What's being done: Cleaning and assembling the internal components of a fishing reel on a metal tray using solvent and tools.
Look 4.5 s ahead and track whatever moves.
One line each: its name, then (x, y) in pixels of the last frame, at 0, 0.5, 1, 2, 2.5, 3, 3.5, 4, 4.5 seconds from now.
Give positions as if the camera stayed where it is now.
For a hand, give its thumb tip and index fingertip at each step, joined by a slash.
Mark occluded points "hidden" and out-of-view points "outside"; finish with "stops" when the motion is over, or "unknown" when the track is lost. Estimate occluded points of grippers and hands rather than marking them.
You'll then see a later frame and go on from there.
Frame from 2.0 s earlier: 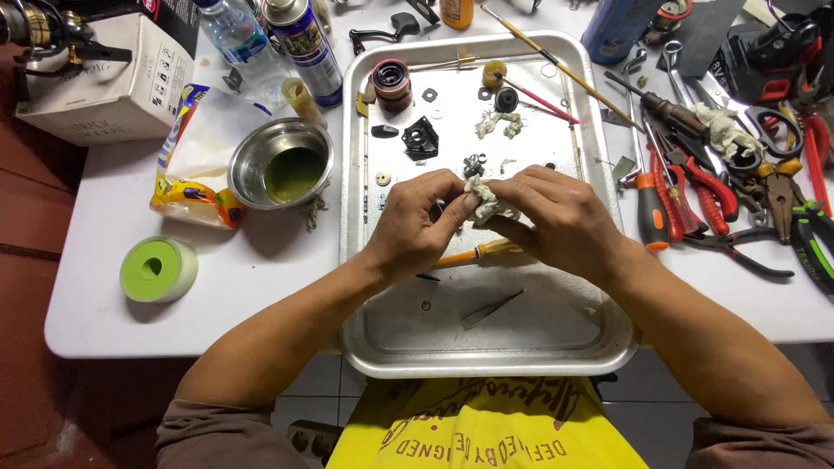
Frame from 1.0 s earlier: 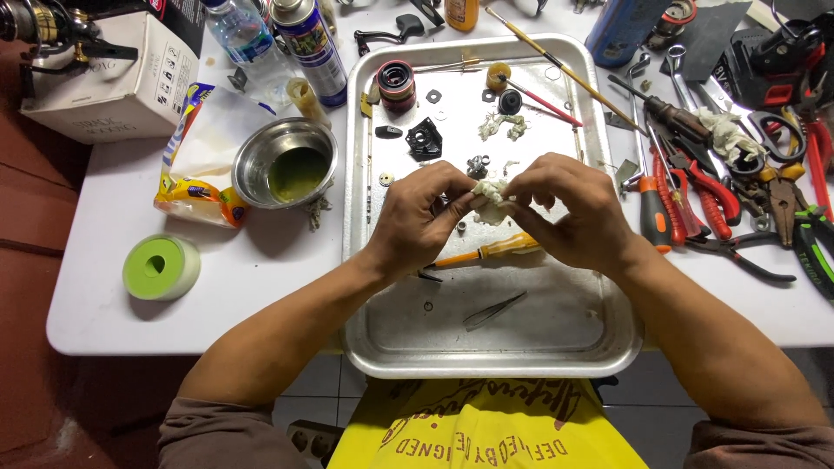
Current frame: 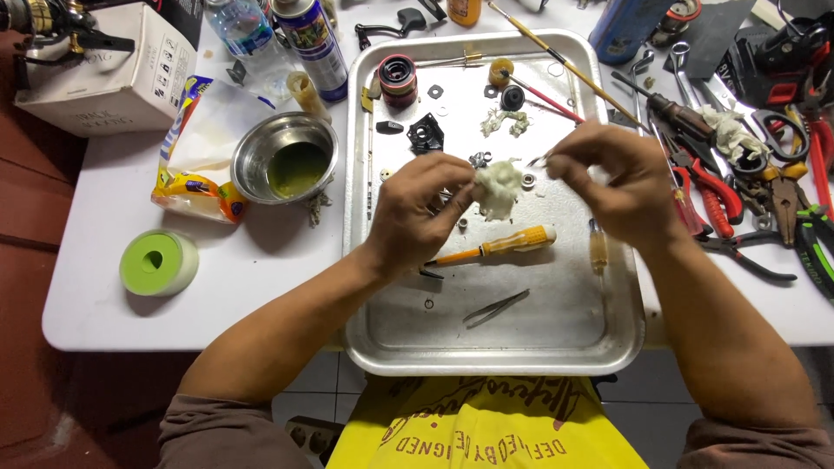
crumpled white cleaning tissue: (498, 188) (466, 154) (414, 129) (445, 158) (450, 160) (464, 179) (459, 191) (467, 184) (483, 189)
thin metal ring washer: (538, 162) (568, 195) (568, 195) hidden hidden hidden hidden hidden hidden
left hand: (475, 183)/(479, 187) (445, 150)/(445, 152) (392, 118)/(398, 125) (425, 134)/(425, 110) (423, 132)/(429, 122) (460, 159)/(462, 141) (460, 169)/(449, 149) (459, 174)/(449, 148) (466, 180)/(470, 154)
right hand: (542, 163)/(544, 155) (574, 197)/(575, 184) (561, 170)/(567, 155) (495, 224)/(486, 204) (494, 214)/(496, 204) (481, 173)/(480, 158) (480, 213)/(475, 173) (486, 184)/(479, 183) (487, 176)/(486, 181)

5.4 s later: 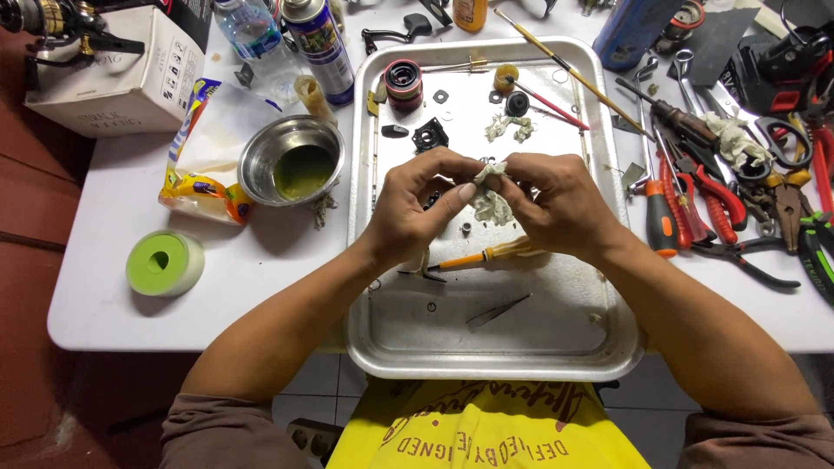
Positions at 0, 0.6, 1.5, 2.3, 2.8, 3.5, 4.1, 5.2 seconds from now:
crumpled white cleaning tissue: (490, 195) (485, 195) (489, 190) (483, 180) (485, 183) (488, 171) (479, 189) (479, 193)
left hand: (472, 186)/(485, 168) (464, 177)/(480, 165) (464, 174)/(474, 153) (480, 196)/(471, 170) (471, 176)/(472, 169) (468, 175)/(474, 161) (464, 174)/(475, 177) (473, 168)/(480, 177)
right hand: (497, 176)/(501, 195) (492, 180)/(483, 182) (493, 176)/(482, 171) (490, 176)/(492, 169) (499, 158)/(497, 154) (515, 149)/(509, 149) (495, 178)/(483, 165) (490, 188)/(485, 171)

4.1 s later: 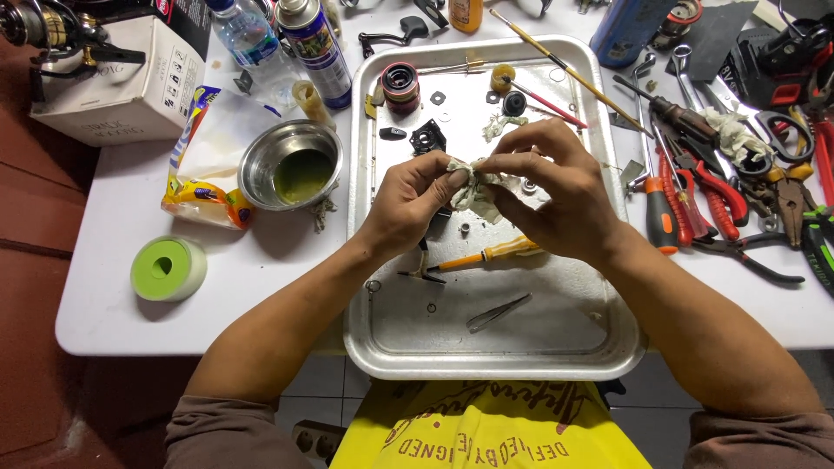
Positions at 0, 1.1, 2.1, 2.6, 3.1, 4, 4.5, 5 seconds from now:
left hand: (460, 175)/(471, 178) (469, 169)/(476, 178) (461, 173)/(466, 168) (463, 175)/(465, 165) (459, 168)/(463, 161) (454, 167)/(456, 156) (457, 168)/(459, 158) (458, 172)/(463, 161)
right hand: (490, 178)/(477, 165) (485, 189)/(480, 172) (479, 192)/(459, 160) (484, 198)/(463, 165) (488, 199)/(470, 162) (500, 200)/(480, 160) (490, 207)/(470, 163) (492, 215)/(468, 164)

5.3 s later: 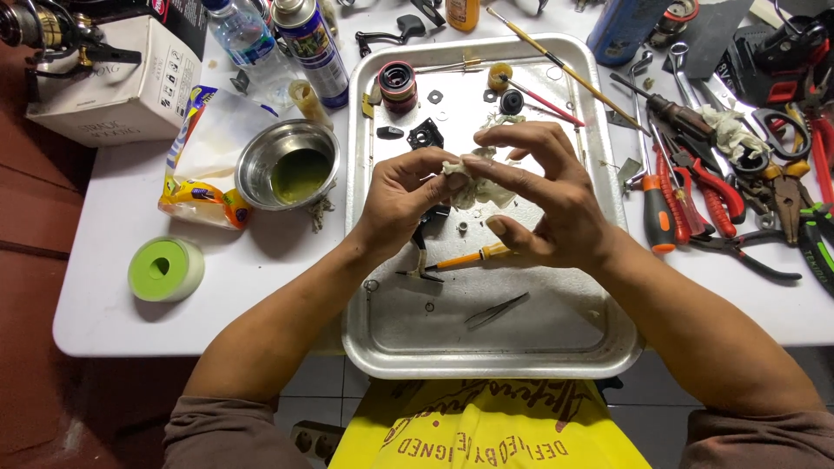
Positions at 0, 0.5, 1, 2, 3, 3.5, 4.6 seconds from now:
crumpled white cleaning tissue: (478, 181) (479, 182) (484, 185) (478, 179) (471, 201) (488, 178) (488, 180)
left hand: (462, 175)/(467, 163) (467, 179)/(472, 166) (471, 186)/(478, 173) (462, 177)/(468, 165) (458, 181)/(469, 189) (466, 181)/(483, 171) (462, 170)/(469, 162)
right hand: (490, 225)/(466, 162) (489, 227)/(461, 167) (492, 231)/(462, 171) (502, 233)/(470, 169) (477, 199)/(478, 207) (481, 176)/(491, 147) (483, 182)/(479, 165)

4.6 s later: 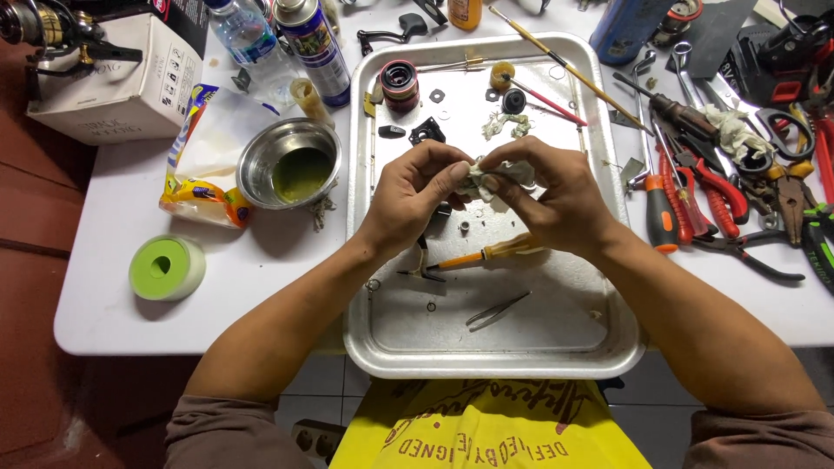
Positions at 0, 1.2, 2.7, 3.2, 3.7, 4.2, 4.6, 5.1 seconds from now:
crumpled white cleaning tissue: (490, 180) (494, 182) (488, 191) (513, 235) (568, 274) stops
small metal bearing: hidden (478, 184) (505, 163) (508, 183) (510, 203) (513, 222) (514, 231) (516, 254)
left hand: (463, 169)/(470, 161) (473, 193)/(472, 181) (463, 184)/(468, 174) (458, 185)/(457, 157) (334, 108)/(328, 92) (287, 120)/(267, 94) (286, 135)/(274, 116) (267, 134)/(275, 120)
right hand: (485, 181)/(480, 164) (489, 175)/(486, 166) (509, 159)/(508, 157) (554, 260)/(549, 260) (608, 271)/(606, 261) (522, 228)/(514, 216) (525, 237)/(505, 219) (525, 258)/(515, 249)

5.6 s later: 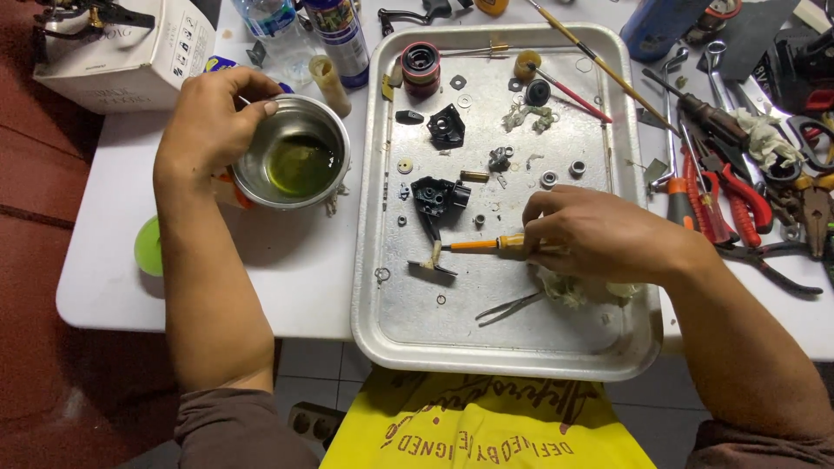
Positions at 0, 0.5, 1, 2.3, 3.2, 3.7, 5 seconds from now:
stainless steel bowl: (291, 152) (292, 154) (380, 193) (485, 254) (472, 238) (473, 235) (481, 238)
yellow-orange screwdriver: (508, 242) (506, 236) (512, 233) (562, 229) stops
metal tweezers: (509, 306) (509, 306) (509, 306) (509, 306) (509, 306) (507, 310) (509, 212)
left hand: (273, 105)/(280, 95) (276, 102)/(284, 89) (372, 131)/(380, 120) (474, 200)/(482, 189) (460, 182)/(465, 174) (460, 180)/(465, 173) (469, 184)/(473, 177)
right hand: (534, 262)/(525, 256) (533, 257)/(525, 250) (542, 252)/(534, 244) (559, 231)/(558, 216) (553, 247)/(560, 238) (539, 314)/(525, 298) (533, 209)/(524, 199)

